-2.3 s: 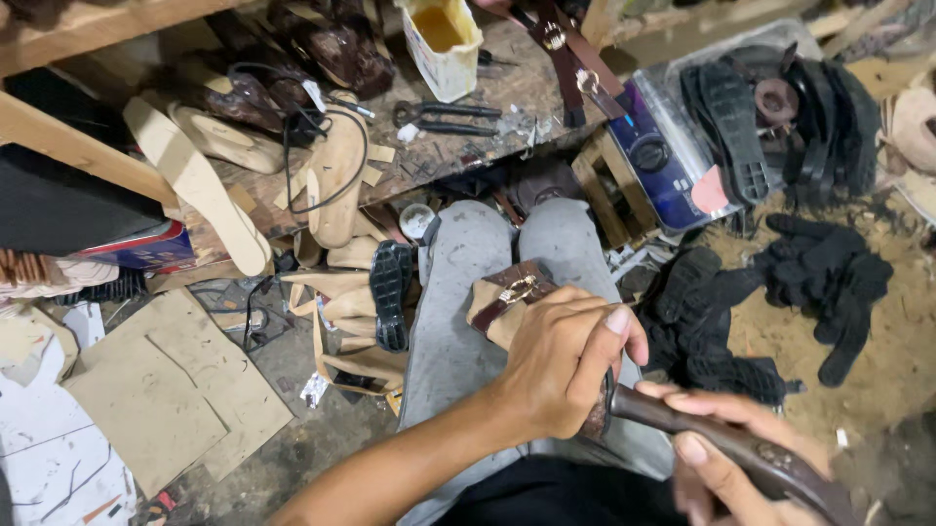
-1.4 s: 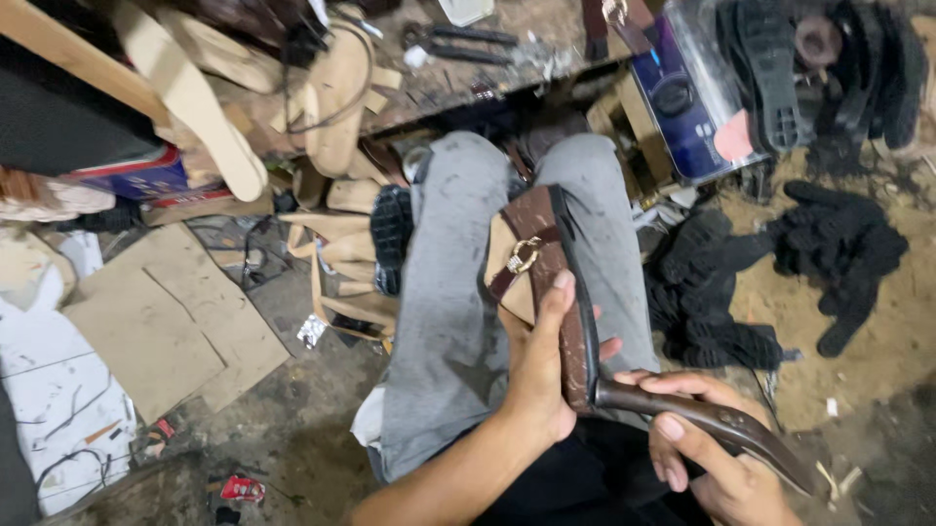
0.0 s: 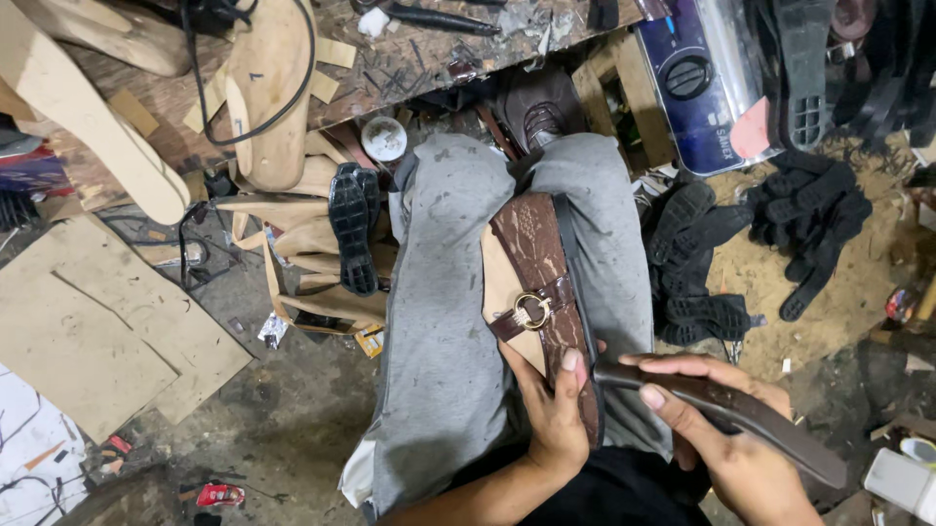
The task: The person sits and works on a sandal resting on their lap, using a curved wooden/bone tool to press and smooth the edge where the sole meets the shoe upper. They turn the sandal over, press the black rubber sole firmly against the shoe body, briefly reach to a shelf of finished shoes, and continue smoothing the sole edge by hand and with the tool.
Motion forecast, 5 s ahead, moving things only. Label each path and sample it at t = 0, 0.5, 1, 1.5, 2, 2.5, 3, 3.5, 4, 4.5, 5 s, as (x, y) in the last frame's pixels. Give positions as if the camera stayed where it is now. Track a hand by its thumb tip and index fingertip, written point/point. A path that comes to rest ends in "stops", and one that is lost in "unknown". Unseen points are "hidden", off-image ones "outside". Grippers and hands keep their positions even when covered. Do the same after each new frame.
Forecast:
brown patterned shoe with buckle strap and black sole, on a last: (541, 307) (540, 298) (543, 298) (547, 306) (576, 396) (578, 347) (587, 305) (587, 337) (602, 341) (596, 269) (594, 260)
curved metal cobbler's hammer with black handle: (720, 400) (704, 335) (703, 313) (699, 282) (696, 384) (725, 364) (729, 334) (727, 320) (737, 344) (733, 286) (735, 238)
left hand: (569, 357)/(510, 315) (565, 348)/(497, 311) (572, 345)/(514, 307) (574, 348)/(539, 306) (581, 316)/(585, 274) (581, 256)/(590, 233) (593, 227)/(598, 204) (589, 235)/(602, 224) (622, 231)/(638, 245) (620, 192)/(634, 206) (609, 194)/(624, 214)
right hand: (654, 398)/(648, 374) (642, 341)/(636, 326) (639, 323)/(641, 309) (636, 312)/(632, 297) (683, 392)/(652, 373) (661, 370)/(648, 347) (672, 331)/(667, 310) (673, 325)/(655, 304) (696, 339)/(686, 318) (692, 283)/(677, 273) (689, 252)/(675, 242)

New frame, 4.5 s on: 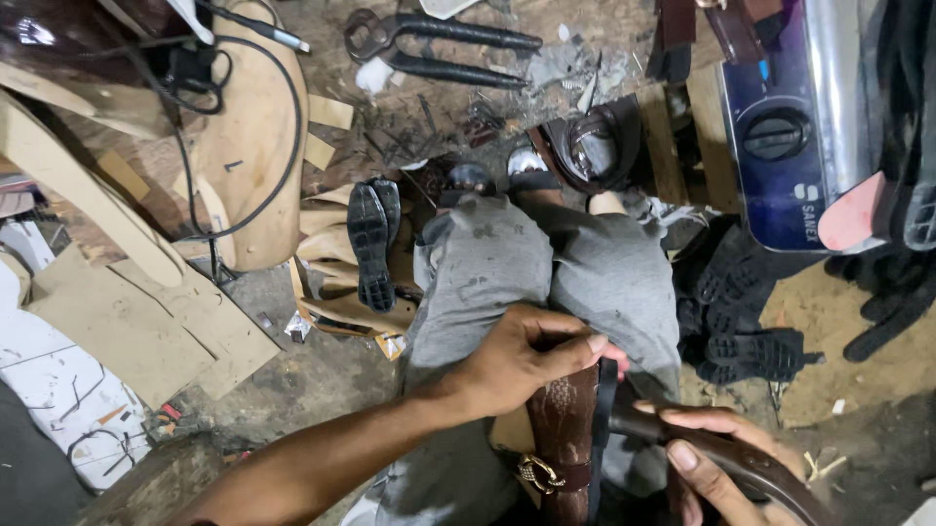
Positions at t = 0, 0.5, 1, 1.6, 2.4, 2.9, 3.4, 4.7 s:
brown patterned shoe with buckle strap and black sole, on a last: (562, 438) (563, 423) outside outside outside (527, 519) (528, 485) outside
curved metal cobbler's hammer with black handle: (728, 454) (743, 397) (761, 521) outside outside outside (713, 463) outside
left hand: (603, 348)/(622, 357) (593, 342)/(611, 357) (598, 461)/(629, 455) outside outside (556, 440)/(578, 447) (546, 420)/(570, 428) outside
right hand: (682, 438)/(670, 414) (685, 401)/(675, 375) outside/(719, 474) outside outside (656, 525)/(646, 480) (662, 477)/(646, 440) outside

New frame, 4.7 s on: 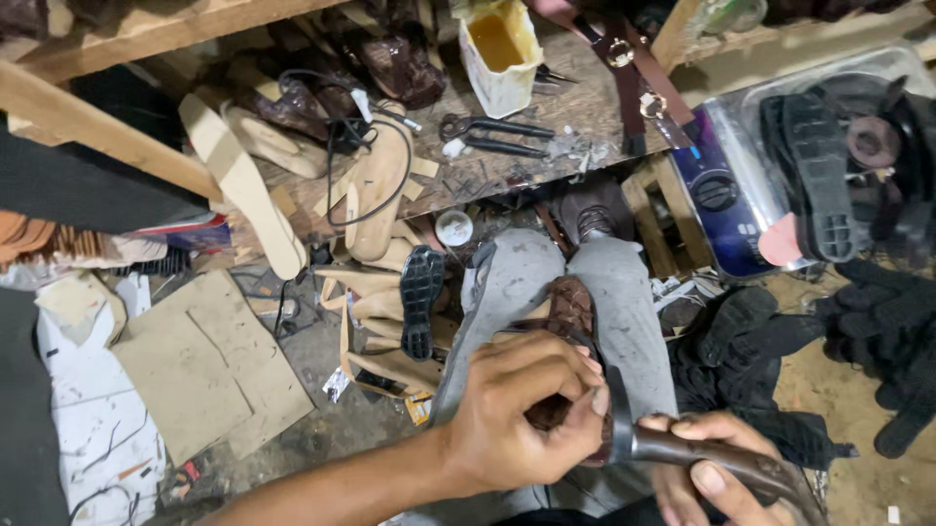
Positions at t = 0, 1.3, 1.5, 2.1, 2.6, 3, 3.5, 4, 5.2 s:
brown patterned shoe with buckle strap and black sole, on a last: (576, 343) (560, 407) (558, 393) (563, 390) (564, 402) (563, 382) (568, 384) (573, 387) (566, 443)
curved metal cobbler's hammer with black handle: (731, 465) outside (703, 517) (682, 430) (687, 478) (680, 423) (678, 386) (673, 358) (674, 424)
left hand: (600, 396)/(567, 400) (566, 450)/(559, 427) (563, 439)/(554, 417) (570, 442)/(558, 419) (569, 449)/(564, 434) (568, 429)/(557, 402) (568, 431)/(562, 407) (571, 431)/(570, 414) (551, 363)/(570, 336)
right hand: (709, 470)/(685, 432) outside/(654, 510) (650, 517)/(642, 500) (622, 436)/(617, 418) (638, 461)/(634, 446) (625, 408)/(628, 397) (637, 377)/(634, 369) (625, 349)/(629, 341) (673, 425)/(646, 411)

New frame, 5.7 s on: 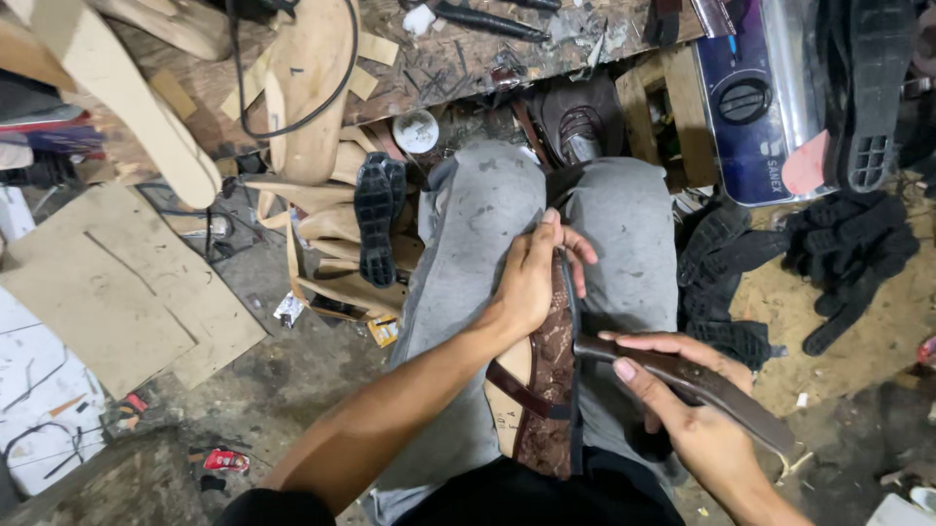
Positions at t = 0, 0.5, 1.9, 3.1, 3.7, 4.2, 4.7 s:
brown patterned shoe with buckle strap and black sole, on a last: (544, 368) (542, 344) (574, 408) (522, 296) (521, 301) (564, 352) (578, 259)
curved metal cobbler's hammer with black handle: (687, 378) (682, 319) (724, 360) (688, 384) (682, 380) (682, 372) (686, 340)
left hand: (548, 213)/(589, 260) (539, 198)/(580, 247) (588, 426)/(577, 303) (484, 311)/(423, 233) (455, 280)/(511, 251) (500, 313)/(540, 287) (539, 259)/(470, 188)
right hand: (624, 371)/(622, 348) (621, 318)/(622, 300) (664, 343)/(663, 320) (639, 377)/(643, 357) (633, 374)/(637, 356) (634, 366)/(633, 368) (633, 392)/(643, 325)

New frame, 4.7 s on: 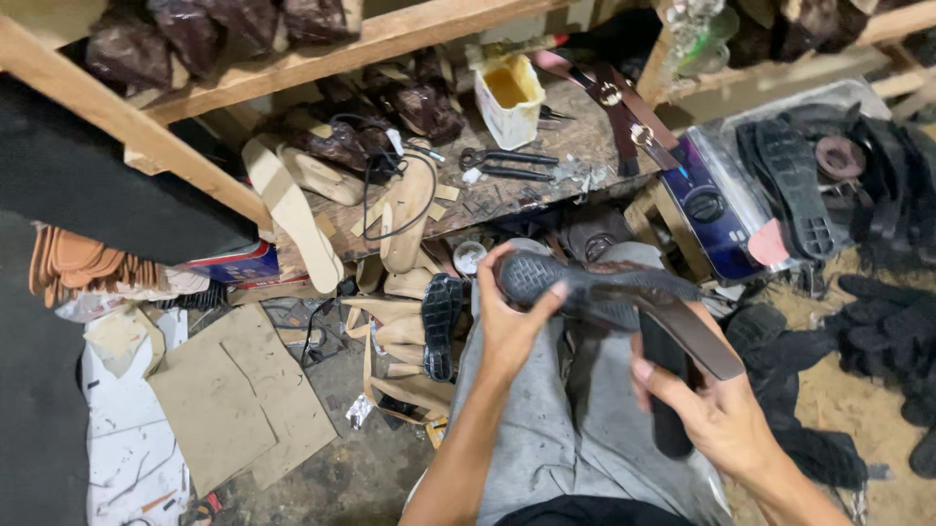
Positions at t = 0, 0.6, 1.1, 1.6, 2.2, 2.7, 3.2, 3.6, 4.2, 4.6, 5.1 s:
brown patterned shoe with buckle strap and black sole, on a last: (592, 291) (599, 280) (579, 277) (595, 278) (600, 281) (594, 271) (589, 270) stops
curved metal cobbler's hammer with black handle: (673, 321) (544, 275) (628, 266) (746, 306) (747, 362) (622, 307) (642, 303) (673, 301) (819, 342) (759, 294) (885, 324)
left hand: (562, 292)/(510, 247) (553, 289)/(504, 245) (561, 290)/(510, 249) (563, 281)/(511, 245) (495, 264)/(512, 245) (498, 257)/(501, 240) (522, 258)/(500, 241) (520, 257)/(499, 240) stops
right hand: (641, 368)/(641, 319) (554, 326)/(556, 301) (591, 312)/(594, 291) (676, 350)/(666, 320) (608, 342)/(615, 338) (591, 329)/(606, 315) (622, 338)/(629, 325) (659, 354)/(668, 329) (727, 355)/(717, 354) (703, 320)/(713, 312) (791, 340)/(762, 344)

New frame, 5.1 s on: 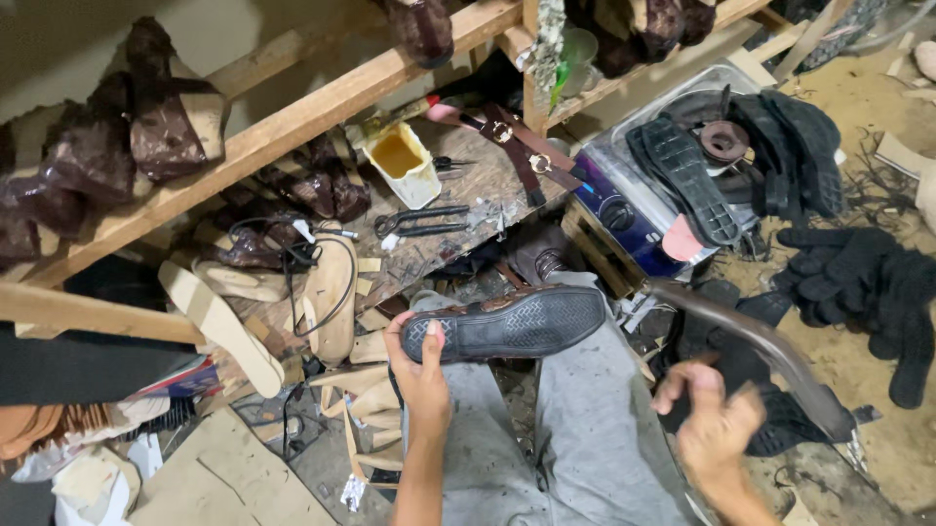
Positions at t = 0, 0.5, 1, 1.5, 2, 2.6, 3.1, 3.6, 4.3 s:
brown patterned shoe with buckle strap and black sole, on a last: (505, 324) (500, 323) (511, 336) (527, 356) (517, 363) (475, 429) (489, 424) (492, 428) (448, 403)
curved metal cobbler's hammer with black handle: (760, 343) (661, 335) (664, 473) outside stops
left hand: (431, 328)/(414, 314) (432, 320)/(415, 307) (395, 350)/(410, 326) (384, 355)/(432, 315) (391, 366)/(449, 333) (531, 460)/(455, 374) (535, 455)/(443, 367) (536, 452)/(449, 372) (502, 422)/(392, 370)
right hand: (700, 360)/(678, 368) (633, 370)/(637, 354) (688, 479)/(672, 448) (613, 403)/(647, 340) (564, 398)/(577, 328) outside/(500, 367) (502, 520)/(481, 380) (496, 511)/(485, 373) (469, 483)/(468, 330)

